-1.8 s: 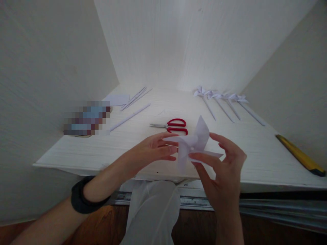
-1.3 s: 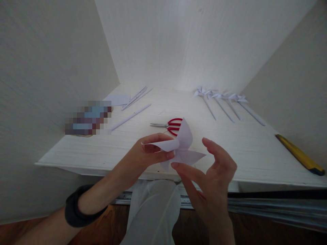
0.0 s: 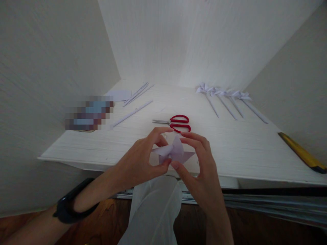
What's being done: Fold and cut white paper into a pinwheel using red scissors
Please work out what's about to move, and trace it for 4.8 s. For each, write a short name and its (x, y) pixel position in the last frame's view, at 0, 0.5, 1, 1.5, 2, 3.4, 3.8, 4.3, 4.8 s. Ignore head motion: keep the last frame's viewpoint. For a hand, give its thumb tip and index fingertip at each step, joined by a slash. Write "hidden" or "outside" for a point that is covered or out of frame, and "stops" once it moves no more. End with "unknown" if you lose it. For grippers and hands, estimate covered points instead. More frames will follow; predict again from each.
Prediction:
white paper pinwheel head: (173, 150) (170, 146) (168, 147) (168, 149) (168, 150) (170, 147) (169, 147) (173, 148) (200, 127)
left hand: (167, 159)/(171, 133) (171, 155)/(163, 126) (168, 152)/(163, 127) (168, 152)/(165, 129) (168, 151)/(166, 130) (169, 157)/(171, 155) (171, 159)/(171, 157) (172, 161)/(173, 158) (131, 109)/(127, 106)
right hand: (173, 159)/(179, 142) (176, 148)/(176, 146) (172, 149)/(172, 144) (172, 150)/(171, 142) (171, 151)/(170, 145) (177, 147)/(172, 147) (175, 148)/(167, 149) (182, 146)/(175, 145) (202, 129)/(202, 130)

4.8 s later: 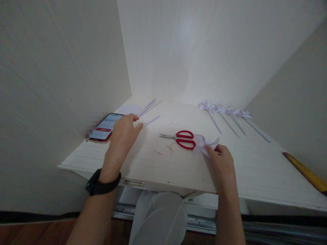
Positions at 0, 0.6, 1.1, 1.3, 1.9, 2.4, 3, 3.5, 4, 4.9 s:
red-handled scissors: (179, 139) (179, 139) (178, 136) (173, 134) (202, 168) (193, 166) (191, 166) (187, 146) (160, 132) (156, 132)
white paper stick: (146, 124) (146, 129) (145, 137) (143, 150) (141, 183) (150, 199) (153, 200) (159, 183) (169, 186) (173, 167)
right hand: (206, 145)/(207, 147) (194, 138)/(188, 137) (187, 138)/(186, 136) (183, 138)/(181, 135) (196, 176)/(191, 170) (168, 175)/(179, 167) (168, 173)/(177, 168) (182, 150)/(184, 145) (166, 133)/(163, 131) (157, 134)/(158, 130)

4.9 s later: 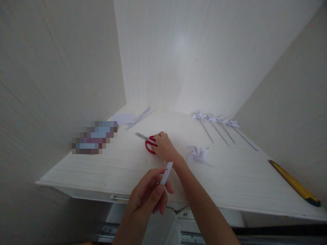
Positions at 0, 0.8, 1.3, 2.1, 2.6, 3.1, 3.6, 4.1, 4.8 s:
white paper pinwheel head: (198, 155) (198, 155) (197, 154) (195, 160) (187, 176) (168, 178) (163, 178) (163, 179) (173, 180)
white paper stick: (163, 182) (156, 177) (153, 178) (158, 182) (152, 182) (149, 197) (150, 210) (146, 197) (141, 182)
left hand: (166, 181)/(169, 172) (160, 174)/(162, 175) (160, 173)/(160, 173) (166, 181)/(163, 178) (172, 174)/(171, 174) (167, 178)/(163, 178) (168, 179)/(165, 180) unknown
right hand: (150, 144)/(152, 139) (213, 157)/(209, 155) (202, 155)/(199, 154) (201, 155)/(199, 155) (187, 166)/(184, 171) (174, 177)/(175, 181) (169, 178)/(170, 182) (168, 177)/(168, 181) (171, 178)/(173, 180)

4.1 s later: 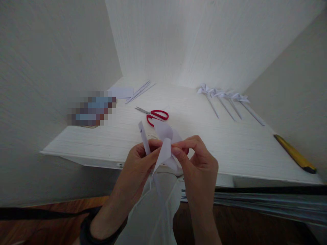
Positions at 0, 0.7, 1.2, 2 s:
white paper pinwheel head: (167, 148) (177, 149) (180, 147) (182, 145)
white paper stick: (149, 164) (143, 151) (155, 141) (162, 148)
right hand: (172, 146)/(172, 149) (175, 147)/(176, 150) (181, 144)/(182, 146) (179, 144)/(182, 149)

